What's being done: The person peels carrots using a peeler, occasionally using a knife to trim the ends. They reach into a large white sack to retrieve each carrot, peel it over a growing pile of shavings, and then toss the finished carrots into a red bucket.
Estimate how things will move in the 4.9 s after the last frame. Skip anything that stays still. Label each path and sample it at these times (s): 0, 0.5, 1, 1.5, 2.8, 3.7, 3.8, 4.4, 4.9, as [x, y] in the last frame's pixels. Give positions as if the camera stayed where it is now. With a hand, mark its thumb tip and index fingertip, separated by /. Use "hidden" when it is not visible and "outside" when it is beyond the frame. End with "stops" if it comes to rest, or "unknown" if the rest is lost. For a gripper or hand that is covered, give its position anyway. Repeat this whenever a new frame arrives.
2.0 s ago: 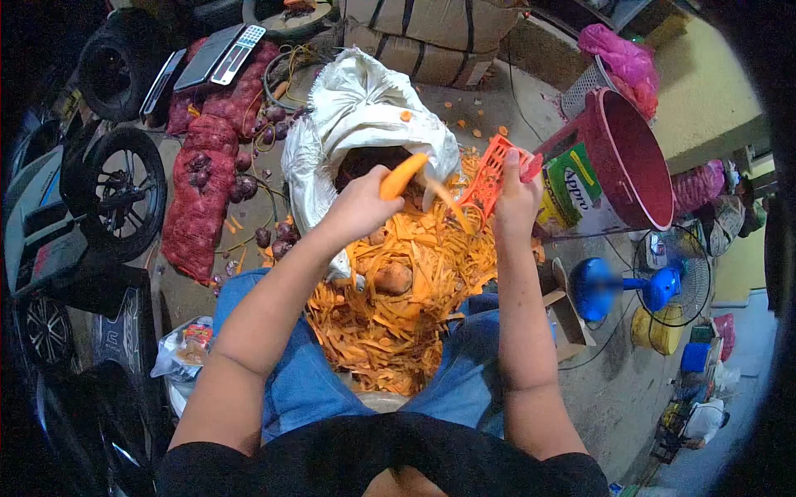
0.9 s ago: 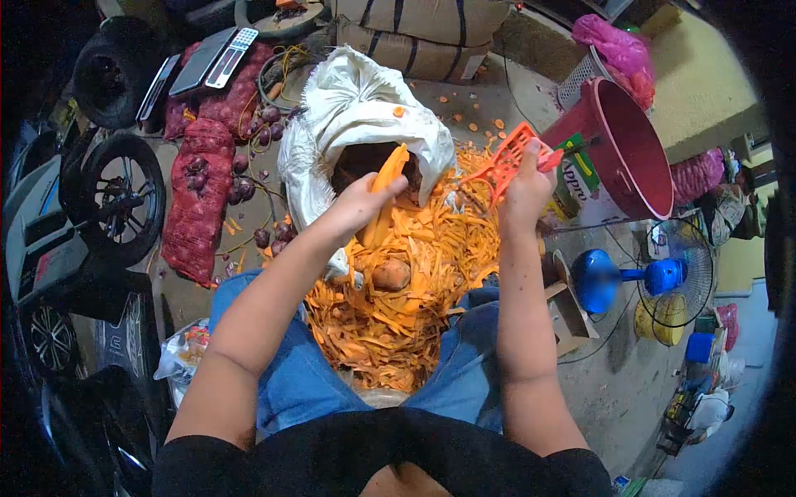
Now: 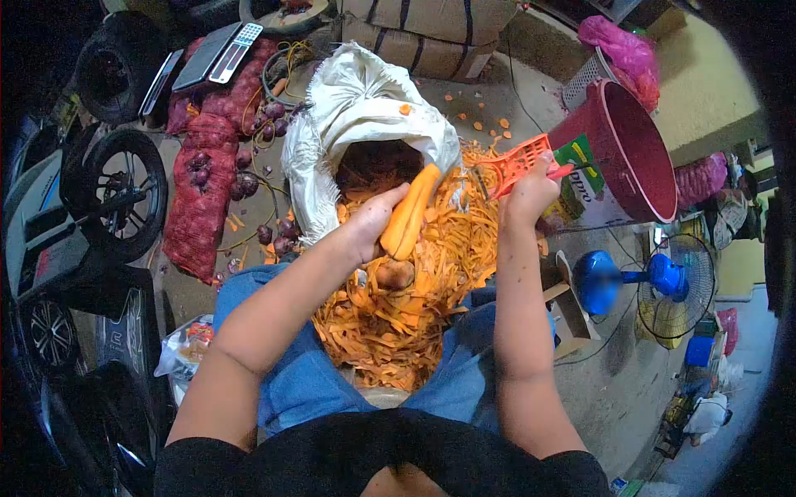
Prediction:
orange plastic peeler: [516, 165] [423, 198] [513, 167] [482, 168] [438, 185] [458, 184] [441, 188] [422, 201] [486, 164]
red-handled knife: [570, 169] [473, 163] [554, 164] [531, 151] [480, 160] [517, 151] [500, 152] [470, 161] [528, 154]
long tapered peeled carrot: [410, 212] [410, 224] [429, 248] [399, 197] [422, 236] [403, 206] [404, 204] [409, 218] [431, 253]
left hand: [403, 184]/[425, 203] [404, 185]/[429, 194] [429, 216]/[446, 240] [414, 205]/[407, 194] [421, 192]/[443, 210] [398, 175]/[422, 195] [396, 177]/[424, 191] [404, 185]/[433, 194] [430, 220]/[450, 244]
right hand: [548, 152]/[537, 154] [449, 160]/[443, 167] [541, 154]/[535, 162] [507, 142]/[497, 149] [465, 155]/[462, 166] [488, 148]/[476, 158] [470, 151]/[459, 160] [449, 161]/[444, 173] [517, 145]/[511, 154]

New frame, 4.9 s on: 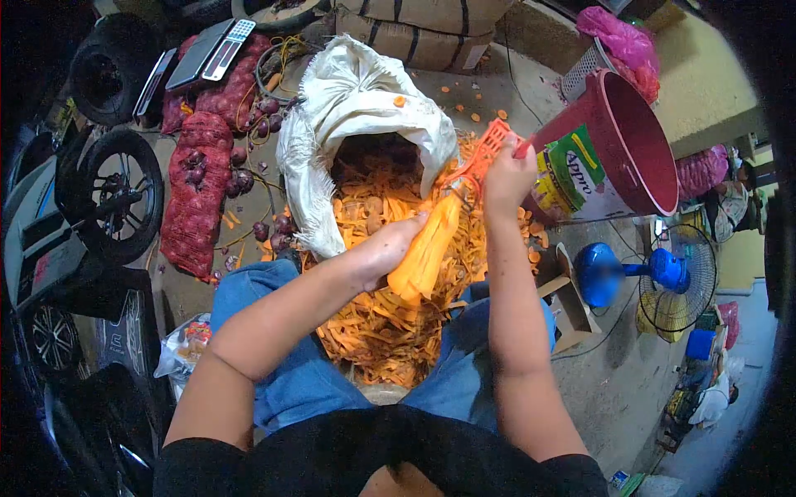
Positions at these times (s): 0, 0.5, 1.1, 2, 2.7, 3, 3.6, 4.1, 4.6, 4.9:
orange plastic peeler: [483, 157] [488, 160] [416, 197] [417, 195] [524, 157] [486, 170] [427, 184] [417, 196] [433, 182] [487, 165]
red-handled knife: [526, 145] [545, 139] [472, 153] [462, 156] [573, 156] [545, 148] [485, 145] [470, 157] [476, 156] [529, 155]
long tapered peeled carrot: [425, 250] [404, 217] [403, 216] [405, 210] [407, 238] [398, 204] [387, 199] [406, 224] [415, 230] [429, 243]
left hand: [424, 215]/[446, 239] [415, 225]/[411, 206] [398, 179]/[424, 184] [401, 178]/[429, 184] [412, 211]/[426, 232] [414, 214]/[402, 193] [382, 174]/[411, 187] [399, 183]/[427, 190] [415, 186]/[439, 200] [425, 206]/[447, 226]
right hand: [514, 137]/[508, 145] [518, 131]/[508, 136] [445, 153]/[437, 165] [444, 154]/[445, 169] [553, 143]/[543, 153] [520, 138]/[510, 143] [454, 147]/[439, 150] [445, 156]/[440, 161] [461, 151]/[456, 163] [515, 146]/[510, 155]

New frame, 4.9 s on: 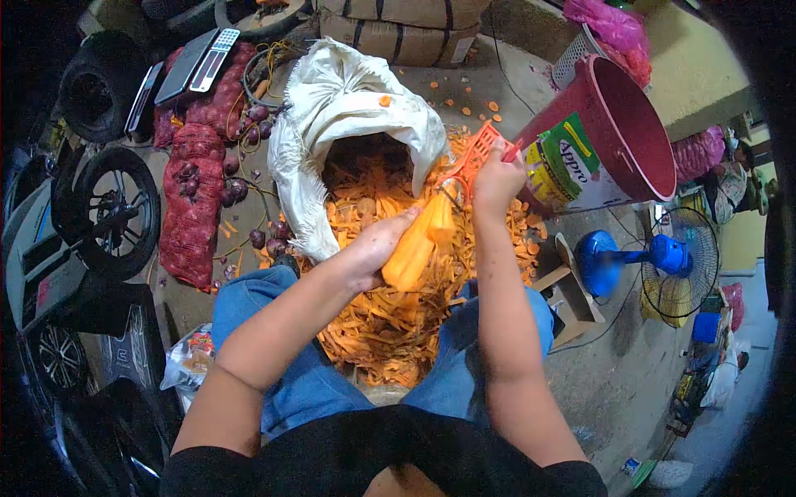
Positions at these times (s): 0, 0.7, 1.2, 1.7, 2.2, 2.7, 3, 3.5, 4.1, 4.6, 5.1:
orange plastic peeler: [474, 160] [427, 179] [442, 205] [435, 222] [410, 220] [418, 221] [422, 220] [424, 229] [437, 189] [442, 203] [626, 206]
red-handled knife: [516, 148] [483, 148] [460, 161] [436, 171] [424, 147] [435, 166] [423, 172] [417, 180] [455, 168] [465, 162] [668, 213]
long tapered peeled carrot: [417, 245] [393, 208] [381, 169] [388, 177] [378, 159] [391, 184] [377, 165] [385, 170] [421, 234] [389, 194] [409, 264]
left hand: [411, 207]/[434, 226] [385, 184]/[413, 194] [388, 186]/[382, 163] [389, 197]/[394, 167] [372, 158]/[370, 136] [391, 214]/[387, 177] [386, 195]/[380, 156] [395, 205]/[402, 175] [416, 268]/[443, 229] [413, 206]/[409, 197] [400, 278]/[397, 263]
right hand: [501, 139]/[497, 149] [459, 147]/[450, 158] [448, 169]/[453, 168] [429, 189]/[431, 190] [395, 172]/[386, 166] [418, 174]/[413, 174] [418, 182]/[428, 183] [424, 196]/[423, 186] [440, 180]/[444, 185] [446, 167]/[441, 171] [648, 186]/[639, 181]

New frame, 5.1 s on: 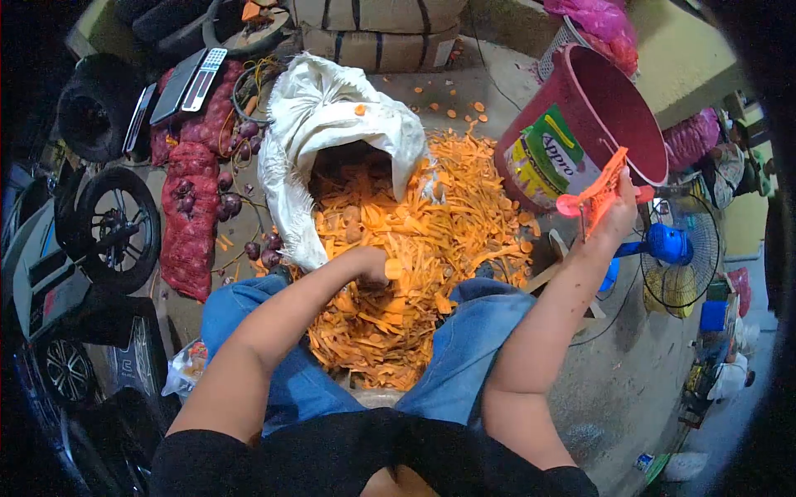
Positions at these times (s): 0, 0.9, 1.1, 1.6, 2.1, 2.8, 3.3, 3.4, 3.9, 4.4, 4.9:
orange plastic peeler: [602, 191] [592, 182] [580, 174] [502, 178] [501, 177] [497, 168] [492, 172] [491, 175] [468, 172] [420, 183] [408, 171]
red-handled knife: [649, 194] [628, 187] [613, 173] [548, 140] [536, 141] [529, 130] [527, 135] [528, 137] [512, 144] [465, 137] [461, 137]
thick rough-skinned carrot: hidden hidden hidden hidden hidden hidden hidden [379, 172] [338, 170] [358, 215] [368, 204]
left hand: [382, 281]/[380, 267] [314, 212]/[313, 213] [319, 216]/[318, 214] [345, 162]/[338, 153] [388, 159]/[381, 146] [397, 158]/[391, 148] [390, 154]/[390, 154] [382, 159]/[385, 162] [336, 163]/[353, 167] [344, 186]/[378, 198] [357, 178]/[387, 187]
right hand: [624, 167]/[615, 164] [609, 164]/[598, 160] [592, 153]/[582, 151] [520, 141]/[517, 144] [513, 142]/[514, 147] [506, 134]/[507, 139] [503, 139]/[503, 144] [505, 140]/[503, 143] [490, 139]/[485, 140] [435, 145]/[425, 153] [432, 134]/[417, 146]

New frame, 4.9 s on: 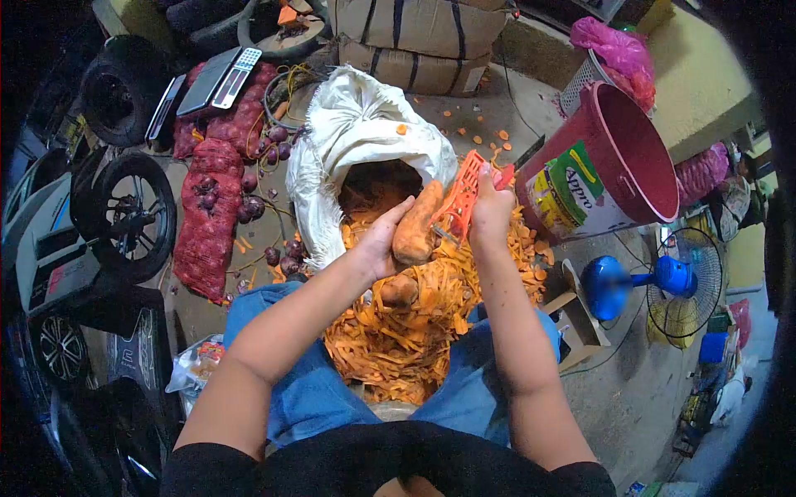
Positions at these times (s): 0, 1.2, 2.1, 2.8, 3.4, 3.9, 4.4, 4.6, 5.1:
orange plastic peeler: [460, 196] [518, 182] [428, 221] [481, 187] [504, 183] [454, 204] [437, 216] [510, 185] [452, 206]
red-handled knife: [511, 170] [557, 176] [465, 186] [521, 174] [541, 174] [496, 181] [474, 187] [550, 175] [489, 180]
thick rough-skinned carrot: [418, 224] [442, 269] [421, 247] [432, 264] [437, 269] [429, 259] [426, 252] [442, 260] [433, 253]
left hand: [411, 197]/[436, 210] [442, 239]/[456, 255] [414, 205]/[437, 218] [433, 235]/[448, 247] [442, 238]/[457, 253] [432, 217]/[452, 233] [428, 213]/[447, 222] [442, 226]/[459, 235] [435, 216]/[453, 221]
right hand: [486, 164]/[470, 174] [538, 166]/[536, 176] [453, 180]/[453, 188] [509, 162]/[507, 174] [528, 164]/[525, 174] [485, 171]/[484, 184] [463, 179]/[462, 188] [534, 167]/[527, 177] [479, 173]/[479, 182]

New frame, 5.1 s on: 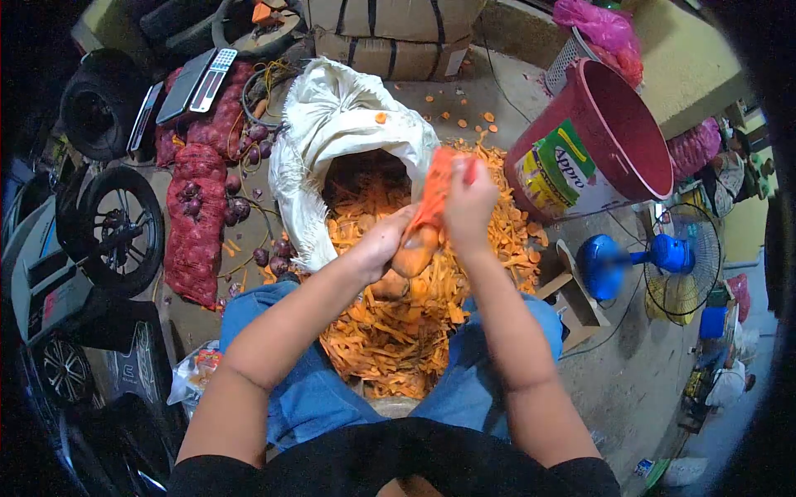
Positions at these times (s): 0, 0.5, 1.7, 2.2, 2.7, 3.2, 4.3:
orange plastic peeler: [434, 195] [414, 211] [416, 211] [500, 172] [411, 206] [434, 184] [410, 208]
red-handled knife: [473, 165] [454, 176] [458, 177] [538, 166] [454, 167] [487, 152] [453, 167]
thick rough-skinned carrot: [418, 246] [407, 242] [409, 243] [424, 250] [404, 236] [397, 220] [402, 235]
left hand: [417, 207]/[437, 211] [398, 200]/[423, 211] [404, 202]/[426, 214] [419, 219]/[438, 239] [397, 196]/[423, 208] [388, 193]/[417, 205] [395, 196]/[419, 204]
right hand: [460, 159]/[462, 168] [441, 170]/[439, 177] [441, 169]/[440, 179] [523, 156]/[512, 166] [435, 164]/[432, 173] [462, 148]/[454, 158] [435, 166]/[432, 177]

